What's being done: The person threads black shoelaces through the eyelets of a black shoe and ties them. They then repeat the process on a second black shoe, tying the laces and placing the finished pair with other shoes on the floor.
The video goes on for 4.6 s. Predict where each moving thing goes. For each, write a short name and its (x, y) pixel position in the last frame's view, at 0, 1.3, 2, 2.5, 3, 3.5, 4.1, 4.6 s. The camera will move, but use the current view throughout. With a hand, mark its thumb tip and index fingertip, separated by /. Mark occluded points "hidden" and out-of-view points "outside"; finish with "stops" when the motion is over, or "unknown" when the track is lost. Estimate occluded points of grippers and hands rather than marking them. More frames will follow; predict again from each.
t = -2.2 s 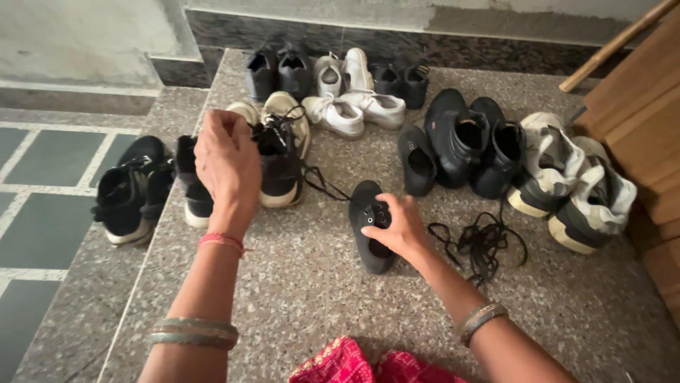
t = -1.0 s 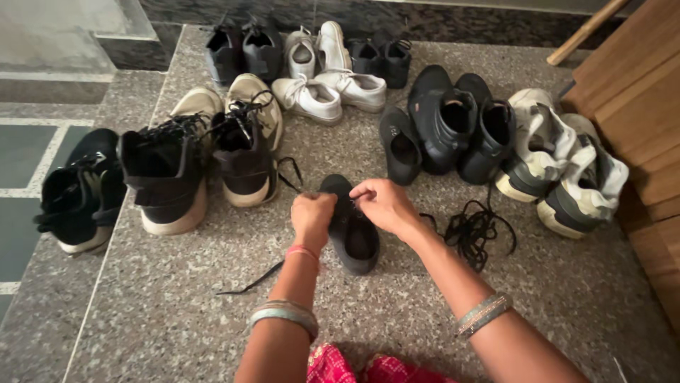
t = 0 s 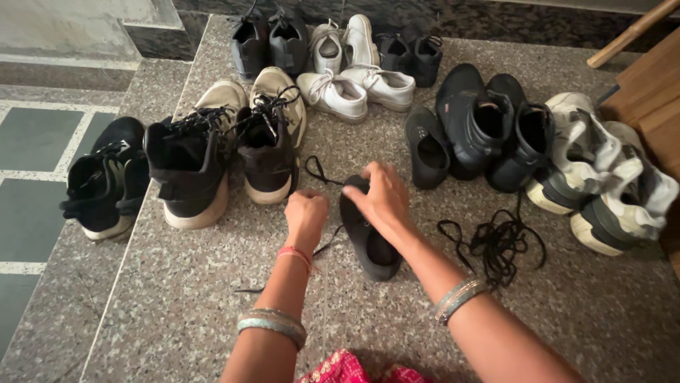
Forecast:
black shoelace: (338, 207) (352, 185) (374, 200) (376, 213) (374, 212) (373, 212) (377, 208) (380, 201)
left hand: (322, 195)/(323, 196) (343, 172)/(339, 154) (363, 189)/(366, 183) (373, 215)/(373, 217) (368, 217)/(367, 221) (368, 216)/(367, 216) (373, 214)/(371, 213) (368, 229)/(346, 203)
right hand: (349, 189)/(365, 178) (355, 162)/(352, 152) (381, 196)/(383, 175) (386, 220)/(386, 211) (387, 220)/(386, 211) (386, 222)/(387, 211) (386, 208)/(379, 206) (423, 176)/(420, 182)

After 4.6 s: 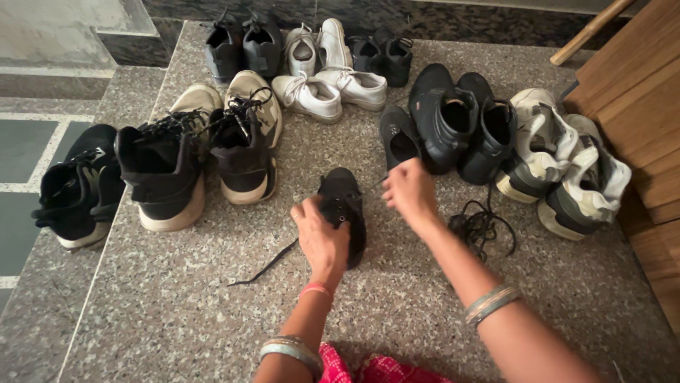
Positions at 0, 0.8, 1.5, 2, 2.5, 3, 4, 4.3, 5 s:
black shoelace: (356, 196) (378, 190) (341, 205) (335, 213) (334, 213) (317, 202) (306, 236) (307, 234) (325, 216)
left hand: (344, 223)/(321, 199) (342, 234)/(324, 207) (329, 213)/(327, 209) (329, 216)/(325, 210) (326, 215)/(327, 210) (285, 188)/(287, 186) (265, 272)/(256, 280) (263, 274)/(247, 259) (309, 160)/(310, 159)
right hand: (396, 170)/(393, 176) (463, 87)/(461, 86) (353, 207)/(352, 204) (342, 211)/(342, 208) (338, 214)/(343, 206) (352, 234)/(364, 188) (359, 210)/(370, 179) (333, 206)/(340, 184) (329, 188)/(337, 169)

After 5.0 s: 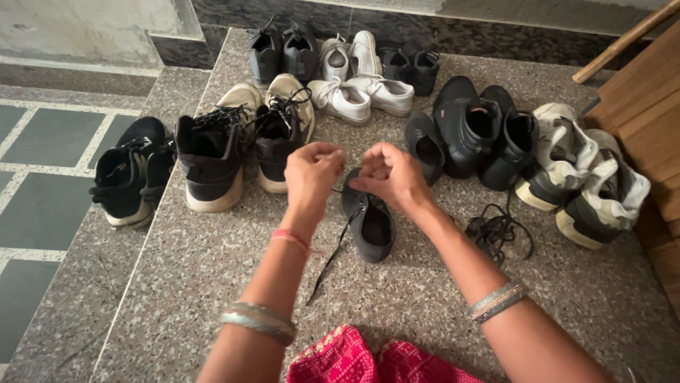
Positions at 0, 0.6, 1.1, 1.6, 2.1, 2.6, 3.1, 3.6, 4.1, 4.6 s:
black shoelace: (348, 207) (370, 187) (373, 203) (374, 202) (370, 202) (384, 196) (386, 199) (369, 205) (360, 203) (363, 203)
left hand: (338, 154)/(339, 154) (369, 181)/(368, 170) (366, 210)/(364, 209) (372, 211)/(369, 207) (371, 212)/(368, 207) (328, 211)/(327, 195) (343, 235)/(333, 217) (333, 207)/(329, 207) (322, 200)/(320, 199) (322, 199)/(320, 199)
right hand: (354, 182)/(363, 164) (372, 176)/(373, 168) (380, 215)/(381, 198) (384, 212)/(379, 198) (380, 208)/(379, 200) (421, 170)/(421, 174) (507, 133)/(504, 135) (424, 186)/(421, 177) (387, 199)/(390, 198) (395, 200)/(395, 200)

